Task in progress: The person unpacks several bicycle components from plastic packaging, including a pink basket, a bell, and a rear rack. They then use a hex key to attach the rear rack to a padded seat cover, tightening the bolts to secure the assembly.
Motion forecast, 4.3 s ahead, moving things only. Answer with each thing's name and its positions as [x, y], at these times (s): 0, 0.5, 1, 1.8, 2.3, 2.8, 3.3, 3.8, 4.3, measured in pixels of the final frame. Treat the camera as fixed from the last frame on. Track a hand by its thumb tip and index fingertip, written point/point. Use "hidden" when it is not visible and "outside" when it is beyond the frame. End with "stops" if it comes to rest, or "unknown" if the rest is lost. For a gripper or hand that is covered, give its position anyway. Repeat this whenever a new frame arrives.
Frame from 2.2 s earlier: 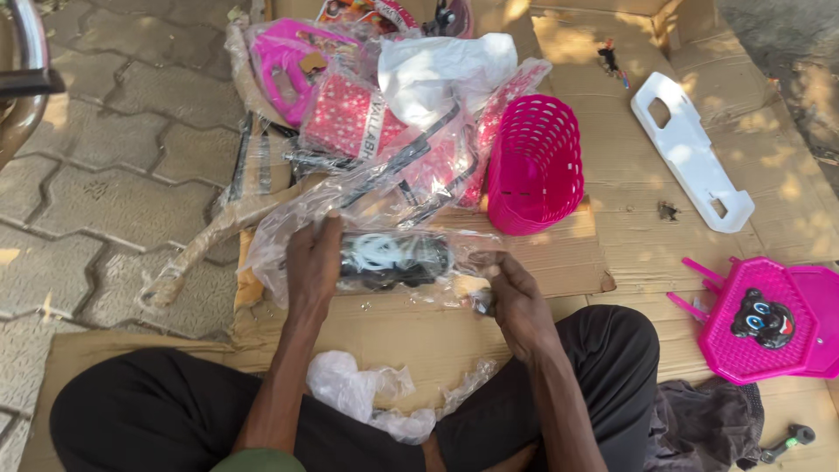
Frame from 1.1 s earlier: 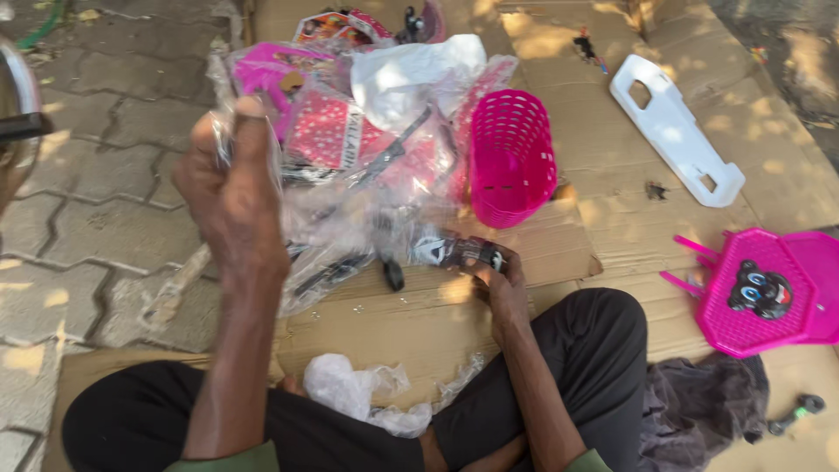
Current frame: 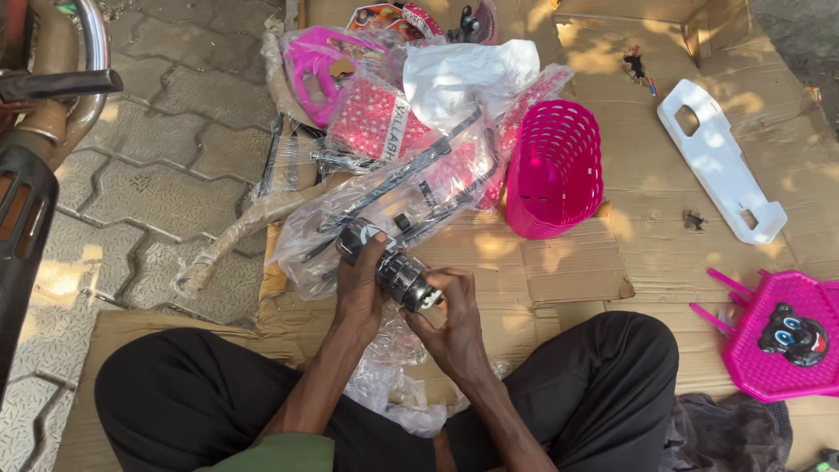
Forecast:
dark water bottle with white logo: [387, 264] [388, 259] [378, 255] [407, 253] [396, 265] [408, 271] [388, 251] [395, 250] [412, 260]
black and white bottle cap: [425, 295] [439, 284] [475, 298] [488, 295] [488, 295] [488, 295] [488, 295] [472, 274] [455, 298]
left hand: [383, 238]/[381, 233] [383, 232]/[382, 230] [343, 223]/[371, 227] [414, 265]/[366, 220] [380, 246]/[374, 233] [391, 255]/[386, 242] [374, 239]/[349, 217] [378, 232]/[352, 223] [407, 242]/[372, 222]
right hand: [406, 311]/[432, 272] [421, 302]/[446, 260] [463, 304]/[480, 269] [463, 276]/[442, 269] [681, 247]/[676, 239] [668, 231]/[664, 232] [559, 298]/[560, 277] [450, 301]/[473, 253] [467, 271]/[440, 268]

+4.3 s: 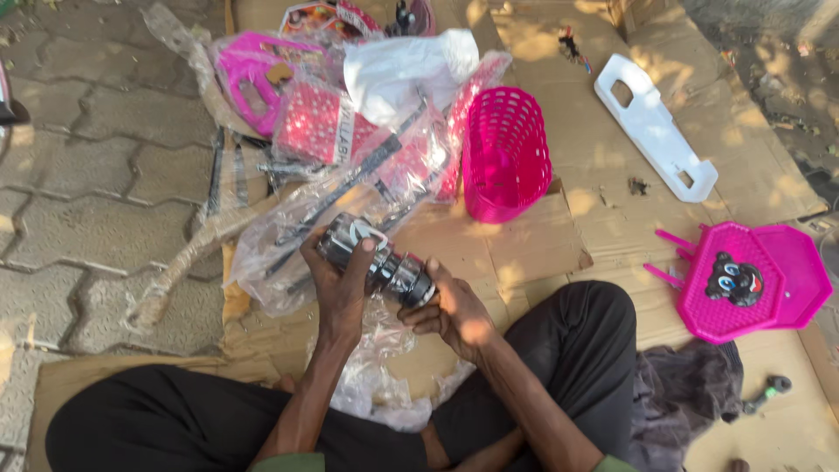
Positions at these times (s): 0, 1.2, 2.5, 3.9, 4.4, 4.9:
dark water bottle with white logo: [374, 260] [653, 192] [655, 165] stops
black and white bottle cap: [422, 291] [663, 237] [681, 179] stops
small clear plastic bag: [380, 338] [380, 338] [380, 338] [380, 338] [364, 351] [347, 365]
black ring clamp: hidden [351, 275] hidden [626, 202] stops
left hand: [367, 242]/[329, 227] [392, 362]/[368, 295] [386, 422]/[396, 412] [387, 413]/[403, 404] [395, 411]/[398, 409] [398, 402]/[404, 365]
right hand: [430, 263]/[405, 264] [667, 238]/[660, 243] [548, 265]/[553, 232] [523, 252]/[518, 237] [610, 229]/[612, 226] [614, 217]/[625, 214]

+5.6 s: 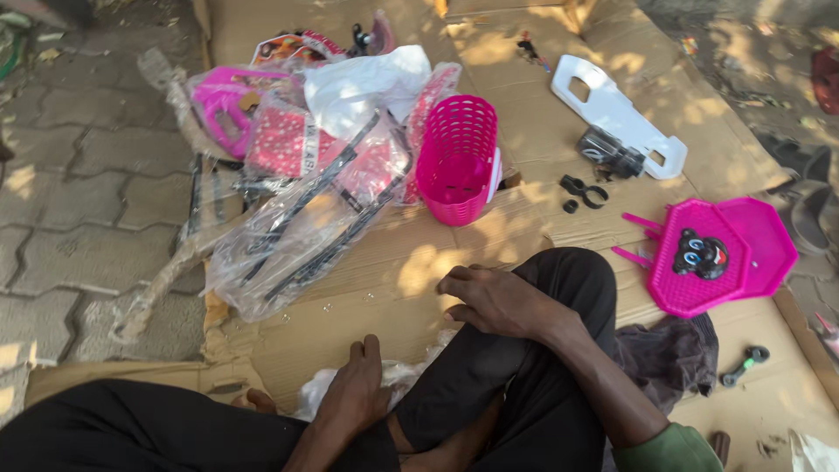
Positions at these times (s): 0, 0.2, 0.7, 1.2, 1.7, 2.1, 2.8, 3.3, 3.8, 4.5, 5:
small clear plastic bag: [391, 378] [412, 368] [358, 346] hidden hidden hidden hidden hidden hidden hidden hidden
black metal rear rack: [328, 207] [328, 207] [328, 207] [328, 207] [323, 231] [358, 258] [480, 263] [341, 102] [311, 142] stops
large clear plastic bag: [308, 223] [308, 223] [308, 223] [308, 223] [282, 246] [317, 250] [362, 262] [231, 174] [373, 314] [389, 379] [402, 340]
left hand: [386, 384]/[374, 351] [410, 375]/[392, 373] [386, 329]/[378, 310] [315, 97]/[301, 26] [263, 243]/[277, 221] [242, 262]/[249, 234] [201, 242]/[203, 217] [237, 276]/[249, 256] [379, 393]/[403, 371] [399, 383]/[403, 346] [365, 286]/[356, 267]
right hand: [451, 318]/[444, 294] [449, 339]/[437, 315] [431, 297]/[431, 292] [433, 290]/[432, 287] [465, 223]/[475, 202] [462, 191]/[454, 180] [687, 218]/[670, 225] [468, 137]/[462, 128] [399, 330]/[381, 287] [448, 343]/[454, 340] [417, 331]/[420, 319]

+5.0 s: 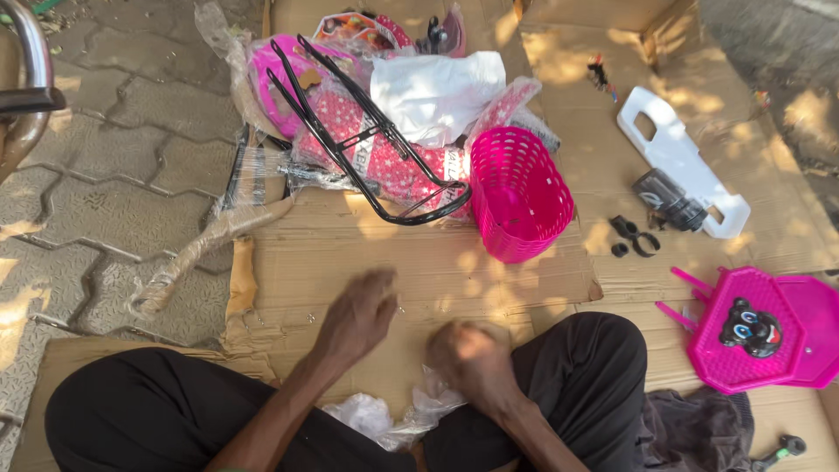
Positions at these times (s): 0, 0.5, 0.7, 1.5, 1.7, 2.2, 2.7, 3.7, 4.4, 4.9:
black metal rear rack: [371, 138] [352, 140] [288, 129] [285, 125] [279, 118] [298, 137] stops
pink plastic basket: [520, 193] [543, 182] [554, 181] [529, 163] stops
bubble-wrapped pink star seat pad: [383, 152] [383, 152] [383, 152] [367, 138] [368, 137] [393, 165] [397, 179] [604, 393] [372, 267] [361, 279]
left hand: [397, 300]/[391, 277] [360, 215]/[345, 207] [257, 185]/[239, 177] [245, 187]/[265, 193] [267, 208]/[272, 208] outside outside [467, 353]/[420, 239] [379, 259]/[370, 236] [346, 236]/[362, 229]
right hand: [442, 355]/[446, 342] [533, 241]/[551, 227] [538, 237]/[561, 229] [415, 205]/[412, 165] [419, 191]/[397, 158] [405, 208]/[396, 183] [408, 214]/[402, 187] [498, 285]/[462, 217] [458, 236]/[426, 232] [442, 248]/[455, 230]

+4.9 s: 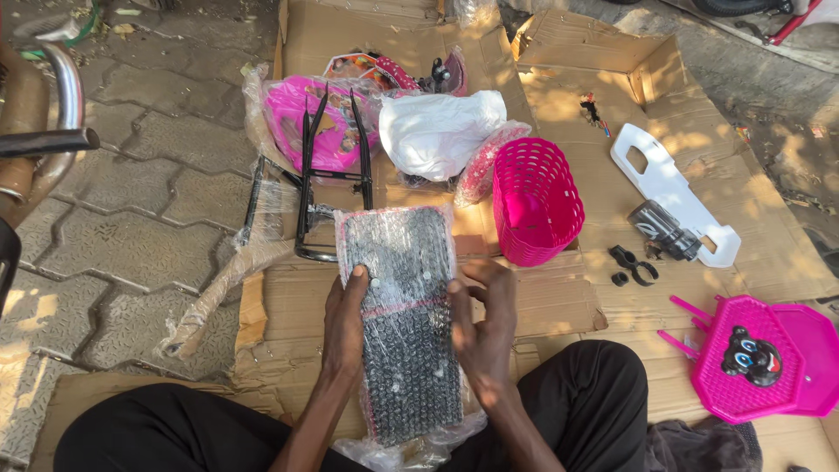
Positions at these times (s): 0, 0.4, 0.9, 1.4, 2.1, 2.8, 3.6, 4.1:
left hand: [358, 270]/[370, 261] [399, 286]/[387, 264] [405, 292]/[389, 263] [403, 289]/[396, 270] [399, 285]/[401, 274] [387, 283]/[397, 284] [387, 284]/[398, 278] [399, 305]/[403, 272]
right hand: [452, 282]/[463, 264] [431, 281]/[432, 273] [437, 256]/[444, 255] [433, 276]/[441, 275] [438, 276]/[443, 268] [405, 290]/[396, 269] [405, 310]/[407, 303] [407, 292]/[400, 268]

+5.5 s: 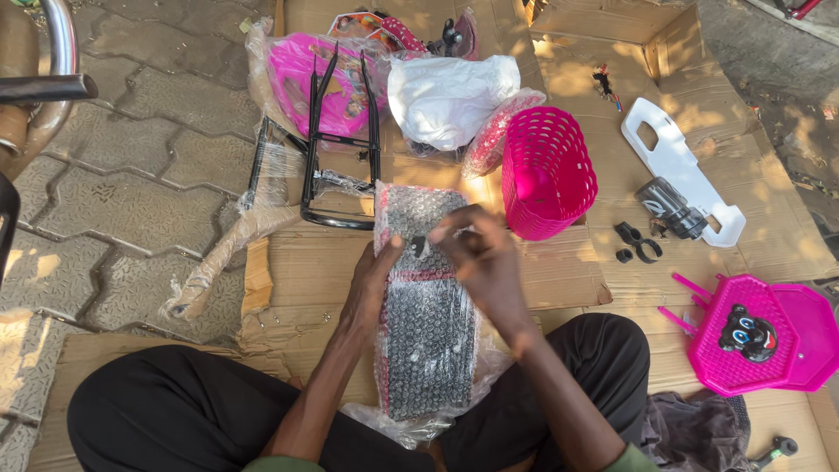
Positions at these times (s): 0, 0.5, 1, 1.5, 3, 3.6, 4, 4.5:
black metal rear rack: [342, 143] [342, 143] [406, 202] [601, 281] [478, 176] [466, 179] [473, 184] [482, 176]
bubble-wrapped pink star seat pad: [425, 299] [232, 187] [40, 113] [453, 167] [422, 139] [424, 127] [433, 139] [454, 136]
left hand: [400, 243]/[405, 236] [143, 207]/[151, 176] outside [397, 89]/[408, 89] [377, 42]/[407, 86] [361, 52]/[401, 62] [356, 77]/[400, 86] [394, 45]/[438, 65]
right hand: [449, 241]/[454, 234] [419, 243]/[429, 219] [469, 185]/[467, 169] [584, 123]/[559, 121] [502, 54]/[502, 43] [498, 51]/[494, 36] [500, 57]/[527, 17] [528, 52]/[538, 9]

